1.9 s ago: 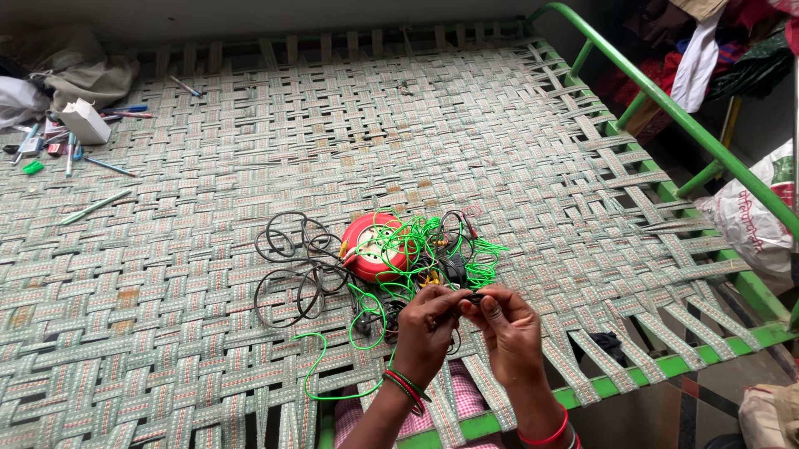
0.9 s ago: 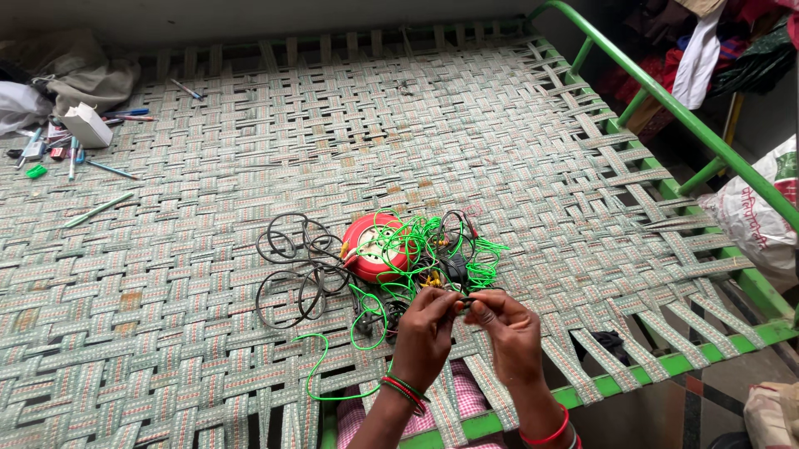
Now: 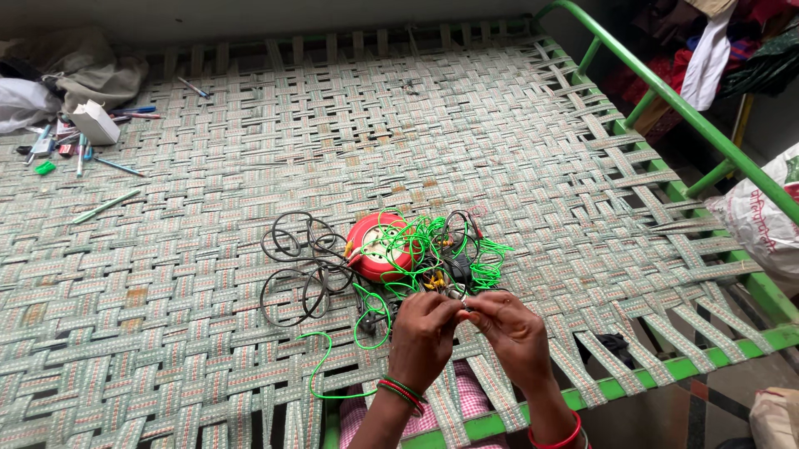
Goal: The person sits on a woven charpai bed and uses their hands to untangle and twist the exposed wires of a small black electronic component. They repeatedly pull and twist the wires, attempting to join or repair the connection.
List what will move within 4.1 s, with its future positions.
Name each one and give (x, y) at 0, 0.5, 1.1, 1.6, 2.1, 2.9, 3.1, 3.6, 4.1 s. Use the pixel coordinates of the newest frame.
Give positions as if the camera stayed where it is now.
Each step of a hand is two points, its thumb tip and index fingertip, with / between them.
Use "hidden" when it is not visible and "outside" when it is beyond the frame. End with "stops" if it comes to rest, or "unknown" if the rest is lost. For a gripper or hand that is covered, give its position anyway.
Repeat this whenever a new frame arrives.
small black coil of thin wire: (463, 306) (476, 303) (473, 308) (488, 300) (483, 300) (464, 310) (465, 311) (452, 307) (471, 305)
left hand: (464, 313)/(458, 305) (471, 316)/(472, 301) (466, 318)/(465, 297) (469, 322)/(458, 297) (458, 310)/(462, 309) (464, 320)/(464, 297) (460, 326)/(466, 299) (442, 302)/(449, 293) (470, 328)/(462, 293)
right hand: (473, 320)/(469, 304) (490, 307)/(485, 299) (481, 311)/(479, 301) (502, 300)/(499, 290) (500, 302)/(494, 297) (479, 319)/(472, 309) (478, 317)/(469, 308) (469, 319)/(461, 313) (483, 306)/(478, 297)

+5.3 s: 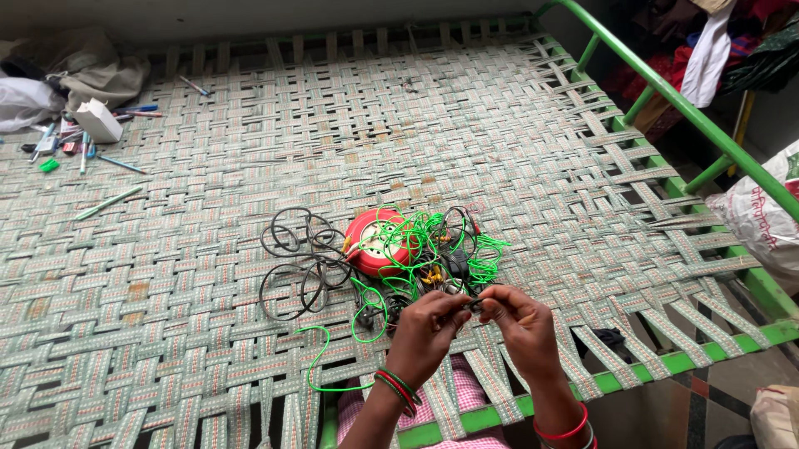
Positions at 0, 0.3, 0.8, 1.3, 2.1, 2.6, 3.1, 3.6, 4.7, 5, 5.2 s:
small black coil of thin wire: (474, 304) (478, 300) (470, 300) (493, 292) (581, 273) (504, 284) (473, 296) (473, 300) (466, 292) (459, 295) (462, 283)
left hand: (469, 316)/(471, 299) (473, 311)/(472, 295) (466, 307)/(463, 291) (450, 295)/(459, 290) (373, 276)/(380, 274) (398, 280)/(400, 274) (466, 301)/(471, 287) (459, 308)/(468, 286) (458, 297)/(463, 285) (450, 302)/(456, 290) (455, 287)/(463, 276)
right hand: (486, 305)/(481, 297) (493, 302)/(486, 297) (479, 307)/(475, 294) (509, 295)/(503, 286) (593, 278)/(594, 275) (512, 284)/(509, 276) (484, 303)/(480, 291) (484, 306)/(482, 295) (482, 298)/(477, 290) (466, 304)/(462, 290) (473, 282)/(470, 278)

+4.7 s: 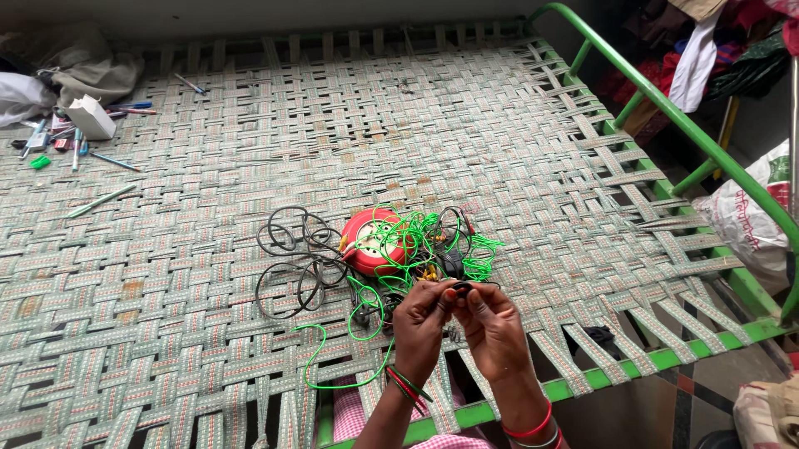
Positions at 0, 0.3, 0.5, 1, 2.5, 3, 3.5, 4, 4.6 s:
small black coil of thin wire: (461, 288) (454, 291) (456, 279) (448, 256) (447, 271) (443, 279) (449, 276) (449, 287) (456, 277)
left hand: (452, 293)/(458, 281) (445, 298)/(451, 286) (450, 283)/(457, 272) (439, 251)/(443, 246) (440, 276)/(445, 262) (437, 286)/(441, 268) (438, 281)/(440, 267) (449, 289)/(445, 285) (449, 282)/(449, 269)
right hand: (476, 294)/(471, 287) (461, 300)/(457, 286) (468, 279)/(465, 274) (461, 261)/(459, 256) (461, 271)/(457, 265) (453, 284)/(450, 272) (462, 283)/(456, 271) (458, 296)/(454, 285) (468, 277)/(463, 273)

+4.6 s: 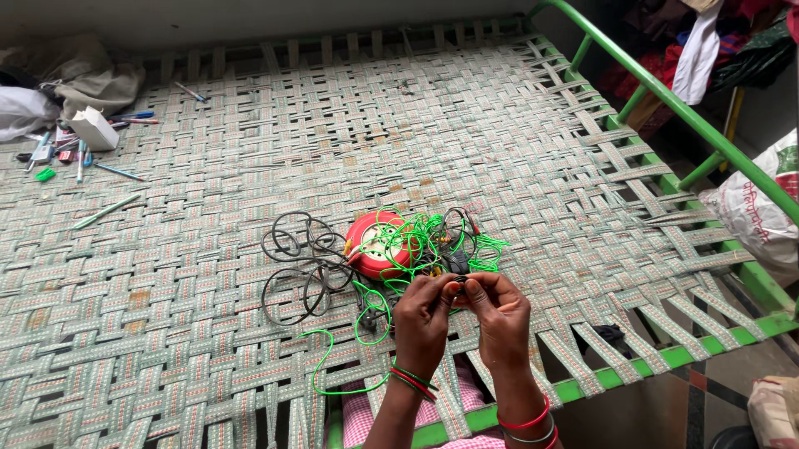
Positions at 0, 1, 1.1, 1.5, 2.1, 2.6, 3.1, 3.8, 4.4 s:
right hand: (472, 283)/(468, 278) (464, 298)/(461, 285) (462, 304)/(460, 286) (479, 296)/(477, 286) (474, 296)/(471, 287) (461, 306)/(459, 289) (471, 295)/(464, 290) stops

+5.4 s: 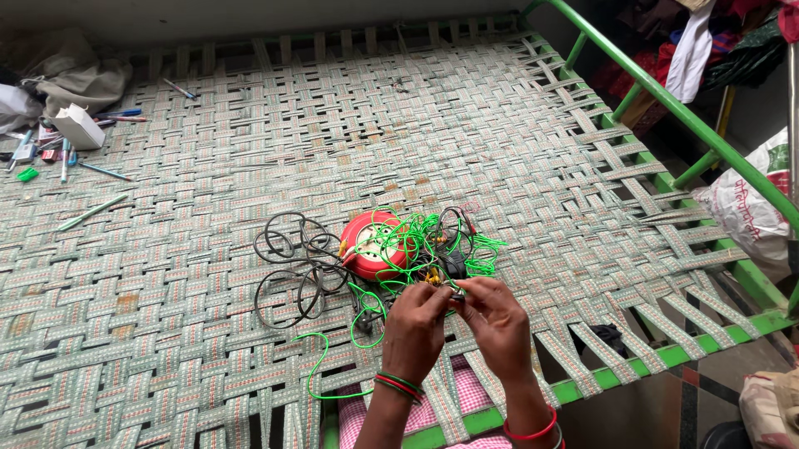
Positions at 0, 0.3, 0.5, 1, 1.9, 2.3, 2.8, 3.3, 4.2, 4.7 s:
small black coil of thin wire: (457, 294) (466, 295) (470, 293) (469, 296) (467, 291) (480, 289) (482, 290) (475, 295) (486, 304) (570, 285)
left hand: (445, 306)/(449, 287) (460, 306)/(465, 285) (461, 307)/(465, 284) (461, 306)/(465, 287) (459, 309)/(459, 280) (445, 301)/(446, 294) (455, 307)/(463, 306) (439, 292)/(451, 302) (382, 281)/(404, 284) (295, 291)/(300, 286)
right hand: (460, 307)/(459, 286) (471, 301)/(470, 289) (477, 298)/(476, 285) (472, 300)/(474, 288) (474, 294)/(471, 284) (488, 292)/(486, 281) (491, 290)/(488, 281) (480, 295)/(480, 286) (492, 303)/(483, 291) (573, 285)/(572, 275)

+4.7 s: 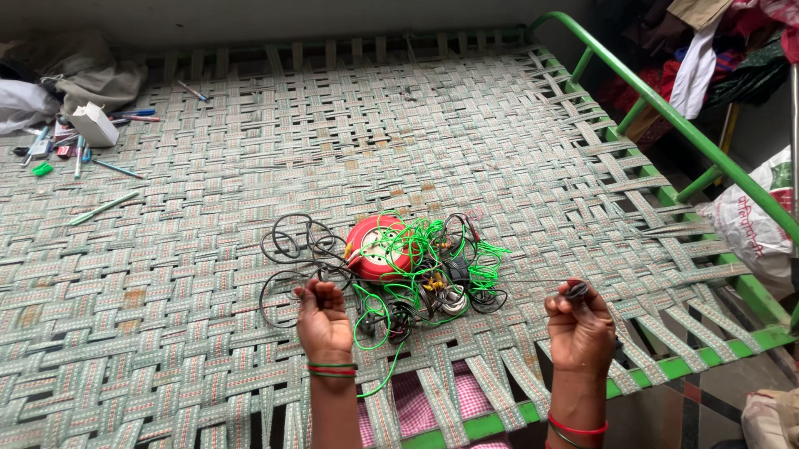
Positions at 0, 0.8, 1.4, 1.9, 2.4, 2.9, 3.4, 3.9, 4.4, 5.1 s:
small black coil of thin wire: (576, 292) (482, 303) (473, 310) (472, 303) (465, 304) (456, 304) (456, 306) (463, 304) stops
left hand: (302, 289)/(307, 285) (450, 301)/(455, 290) (454, 314)/(469, 297) (467, 304)/(466, 296) (457, 307)/(459, 297) (448, 308)/(450, 295) (447, 306)/(448, 296) (454, 304)/(457, 296) (455, 308)/(456, 300) (451, 308)/(455, 292)
right hand: (578, 292)/(578, 282) (486, 308)/(484, 296) (479, 314)/(478, 304) (475, 312)/(478, 305) (474, 310)/(474, 299) (466, 320)/(465, 300) (466, 316)/(466, 311) (478, 311)/(479, 303) (479, 309)/(476, 298) (477, 308)/(471, 298)

